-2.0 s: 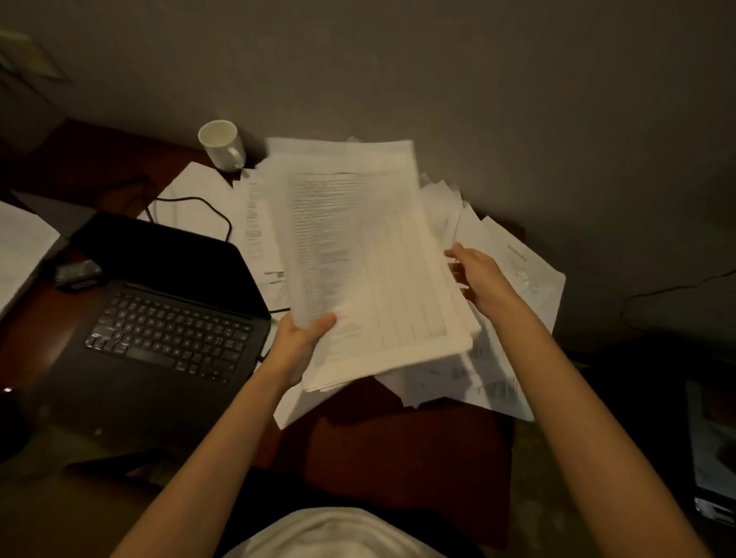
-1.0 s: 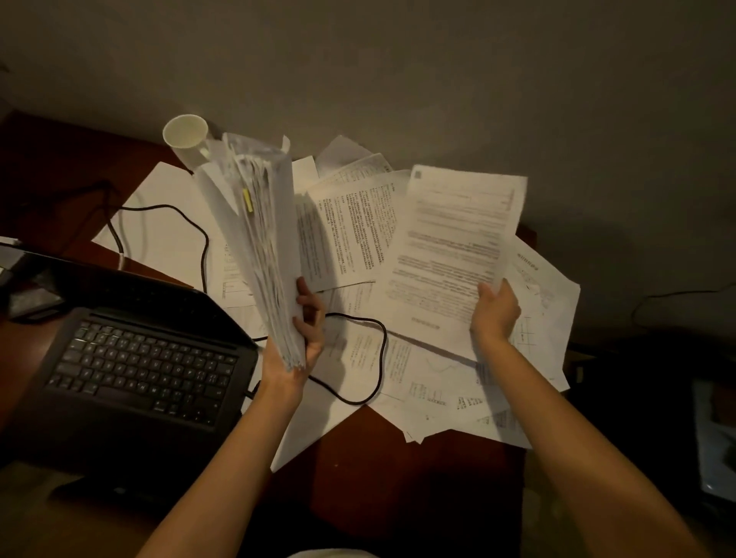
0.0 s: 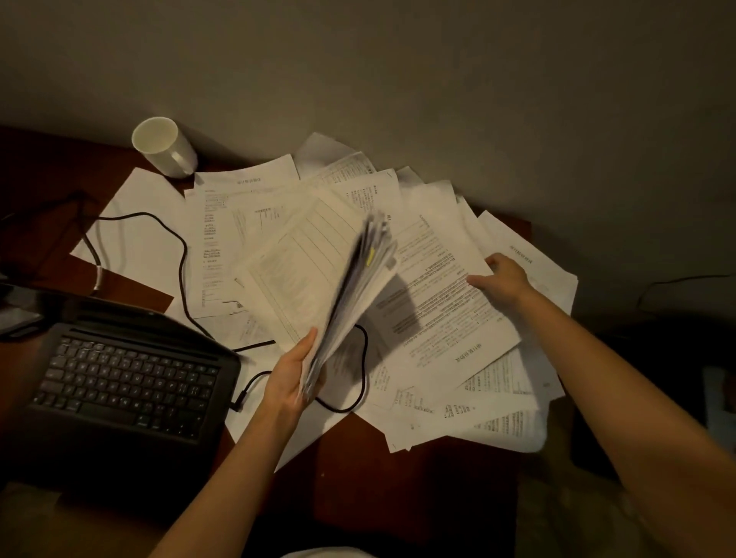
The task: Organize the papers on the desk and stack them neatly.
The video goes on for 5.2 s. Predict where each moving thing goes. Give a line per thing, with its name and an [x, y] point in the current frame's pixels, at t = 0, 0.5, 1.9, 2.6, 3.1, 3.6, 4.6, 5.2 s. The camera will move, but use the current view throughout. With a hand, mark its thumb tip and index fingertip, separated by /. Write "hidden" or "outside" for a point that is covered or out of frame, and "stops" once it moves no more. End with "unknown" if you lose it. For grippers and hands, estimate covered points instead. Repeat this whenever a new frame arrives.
thick stack of papers: [328, 288] [345, 340] [345, 356] [348, 347] [337, 353] [346, 388] [346, 388] [342, 379]
printed document with bold paragraphs: [443, 297] [482, 272] hidden hidden hidden hidden hidden hidden
bundle of printed sheets: [351, 196] [351, 196] [328, 224] [322, 212] [374, 191] [411, 206] [362, 354] hidden
left hand: [341, 333]/[334, 341] [334, 374]/[330, 350] [326, 365]/[316, 356] [327, 364]/[315, 355] [323, 359]/[314, 351] [287, 267]/[225, 236] [279, 331]/[268, 321] [278, 333]/[264, 312]
right hand: [464, 279]/[475, 269] [540, 237]/[531, 247] [395, 255]/[408, 249] [375, 221]/[384, 214] [446, 206]/[453, 199] [486, 263]/[498, 252] [427, 370]/[435, 343] [398, 397]/[418, 392]

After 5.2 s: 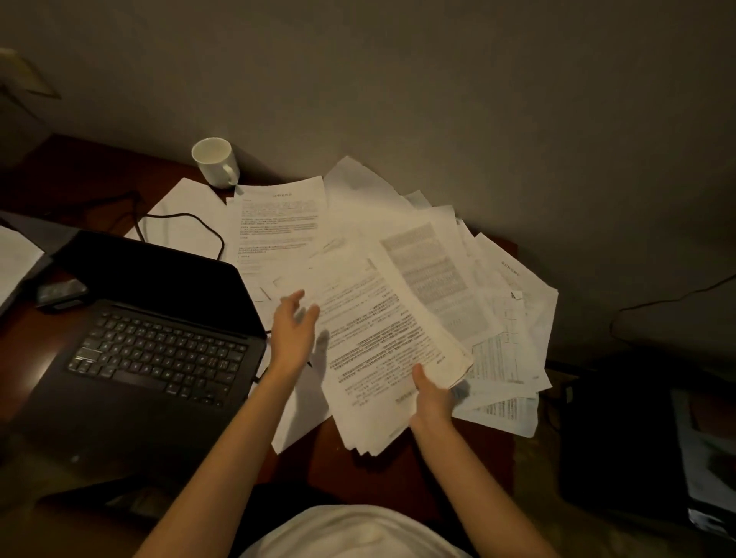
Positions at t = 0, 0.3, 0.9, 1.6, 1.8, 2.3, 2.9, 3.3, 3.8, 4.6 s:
thick stack of papers: [368, 345] [361, 342] [355, 340] [361, 360] [360, 332] [394, 373] [395, 411] [391, 412] [392, 405] [416, 382]
left hand: [314, 305]/[301, 290] [324, 368]/[313, 364] [326, 372]/[316, 373] [330, 357]/[326, 349] [333, 357]/[323, 343] [332, 395]/[330, 378] [355, 398]/[330, 361] [351, 412]/[323, 358] [305, 352]/[298, 303] [308, 414]/[275, 373]
right hand: [413, 367]/[431, 361] [394, 374]/[398, 372] [391, 310]/[418, 295] [396, 351]/[392, 330] [405, 349]/[408, 327] [440, 426]/[442, 407] [414, 438]/[436, 419] [433, 433]/[438, 415] [415, 421]/[440, 390] [461, 406]/[464, 377]

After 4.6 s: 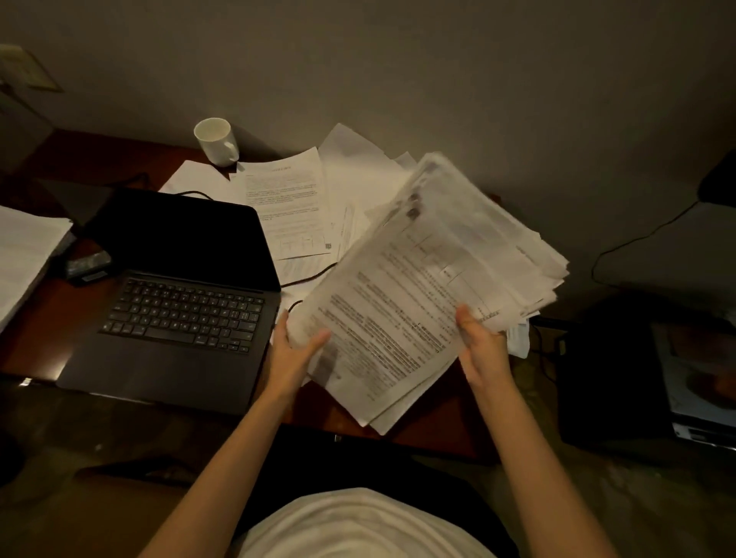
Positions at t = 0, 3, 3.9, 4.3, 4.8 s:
thick stack of papers: [420, 293] [380, 350] [100, 335] [51, 307] [76, 300]
left hand: [330, 329]/[294, 310] [321, 348]/[316, 327] [15, 426]/[22, 399] outside outside
right hand: [460, 305]/[460, 291] [442, 358]/[447, 340] [117, 252]/[113, 261] [11, 286]/[8, 273] [20, 285]/[22, 270]

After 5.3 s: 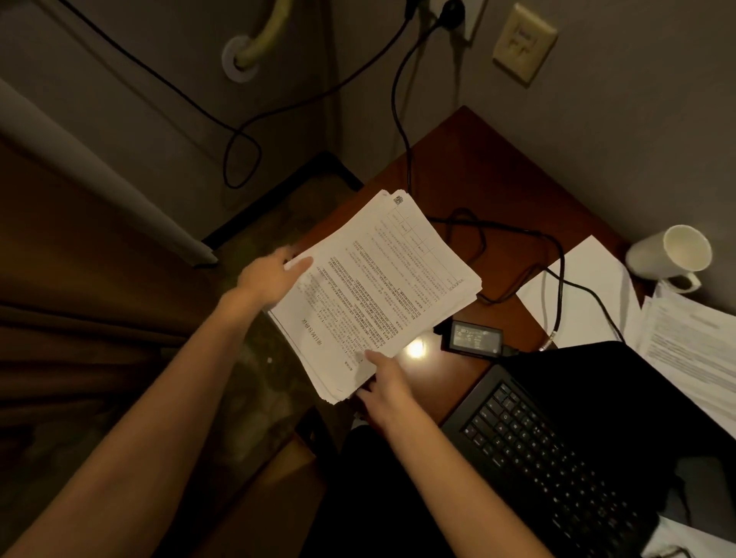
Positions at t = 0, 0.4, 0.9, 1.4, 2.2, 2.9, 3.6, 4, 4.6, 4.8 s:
thick stack of papers: [370, 293] [364, 293] [356, 296] [339, 250] stops
stapled printed document with title: [692, 351] [692, 351] [692, 351] [692, 351] [673, 375] outside outside outside outside outside
printed text sheet: hidden hidden hidden hidden hidden hidden [718, 471] [720, 450] outside outside
left hand: [311, 256]/[291, 249] [330, 238]/[304, 231] [380, 222]/[353, 208] [590, 274]/[592, 261] [683, 345]/[661, 333] outside outside outside outside outside
right hand: [361, 358]/[362, 350] [405, 321]/[412, 316] [418, 301]/[421, 304] [660, 313]/[630, 304] [718, 403]/outside outside [700, 437]/[713, 402] outside outside outside

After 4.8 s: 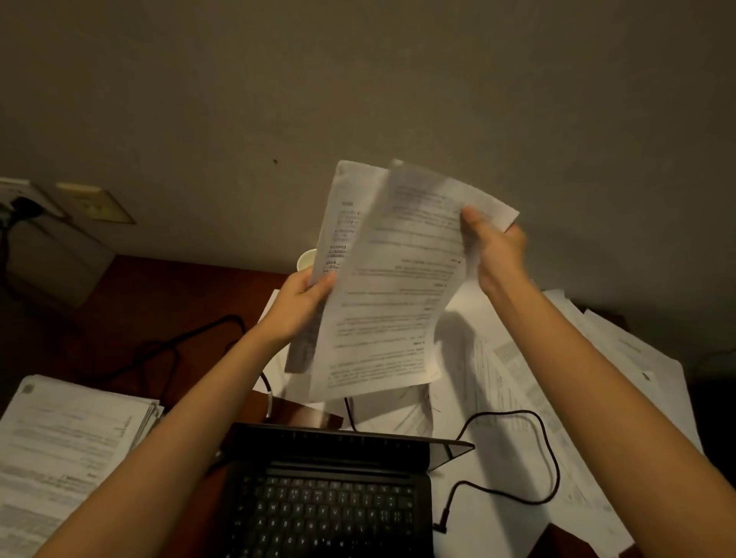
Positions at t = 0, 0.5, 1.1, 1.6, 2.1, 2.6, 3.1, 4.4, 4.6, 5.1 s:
stapled printed document with title: [339, 236] [324, 219] [291, 223] [337, 220] [357, 151] [336, 264] [186, 261] [219, 283] [185, 258] [253, 292]
printed text sheet: [397, 282] [385, 280] [360, 267] hidden hidden hidden hidden hidden hidden hidden
white sheet with blank back: hidden hidden [387, 393] [369, 343] [359, 278] [333, 272] [181, 260] [213, 283] [178, 259] [241, 376]
blank white sheet: [292, 347] [292, 347] [292, 347] [292, 347] [292, 347] [292, 347] [292, 347] [296, 237] [259, 257] [274, 275]
left hand: [336, 273]/[351, 277] [329, 280]/[333, 271] [304, 263]/[309, 263] [271, 233]/[286, 232] [284, 249]/[301, 245] [285, 274]/[284, 260] [164, 286]/[154, 276] [181, 292]/[176, 279] [188, 281]/[195, 277] [228, 266]/[234, 271]
right hand: [463, 209]/[470, 208] [446, 240]/[468, 229] [435, 346]/[436, 351] [409, 271]/[406, 247] [448, 152]/[451, 181] [416, 156]/[429, 153] [350, 340]/[352, 329] [354, 233]/[356, 246] [336, 232]/[325, 233] [362, 237]/[357, 238]

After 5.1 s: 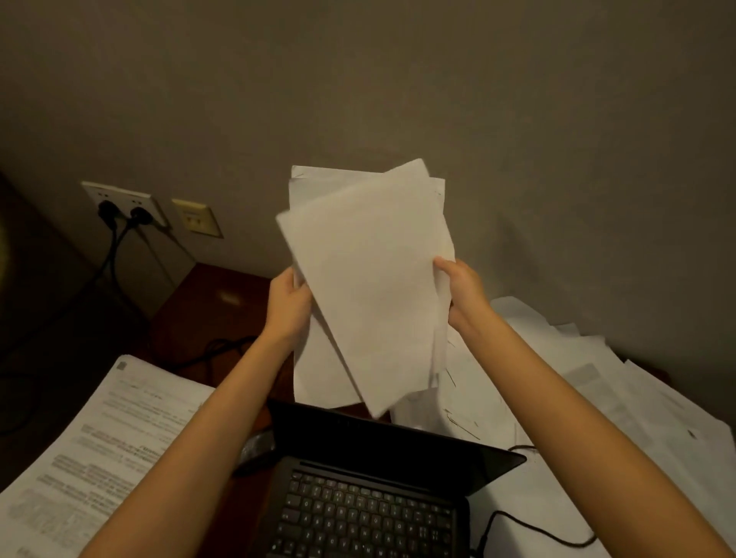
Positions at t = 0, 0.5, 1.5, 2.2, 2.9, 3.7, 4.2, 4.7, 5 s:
stapled printed document with title: [333, 299] [381, 280] [335, 293] [377, 278] hidden hidden hidden hidden hidden
blank white sheet: [368, 282] [385, 269] [336, 293] [379, 274] hidden hidden hidden hidden hidden
form with red stamp: [422, 408] [422, 408] [424, 414] [418, 333] [428, 315] [460, 212] [476, 195] [507, 221] [507, 224]
left hand: [322, 274]/[327, 278] [350, 279]/[344, 268] [294, 296]/[304, 293] [338, 274]/[341, 283] [392, 297]/[386, 277] [321, 255]/[362, 267] [305, 272]/[343, 254] [306, 268]/[355, 250] [387, 260]/[373, 247]
right hand: [432, 262]/[428, 262] [432, 265]/[426, 271] [421, 401]/[420, 391] [433, 303]/[451, 294] [410, 256]/[438, 234] [490, 249]/[495, 237] [498, 246]/[500, 240] [517, 267]/[517, 254] [523, 268]/[516, 252]

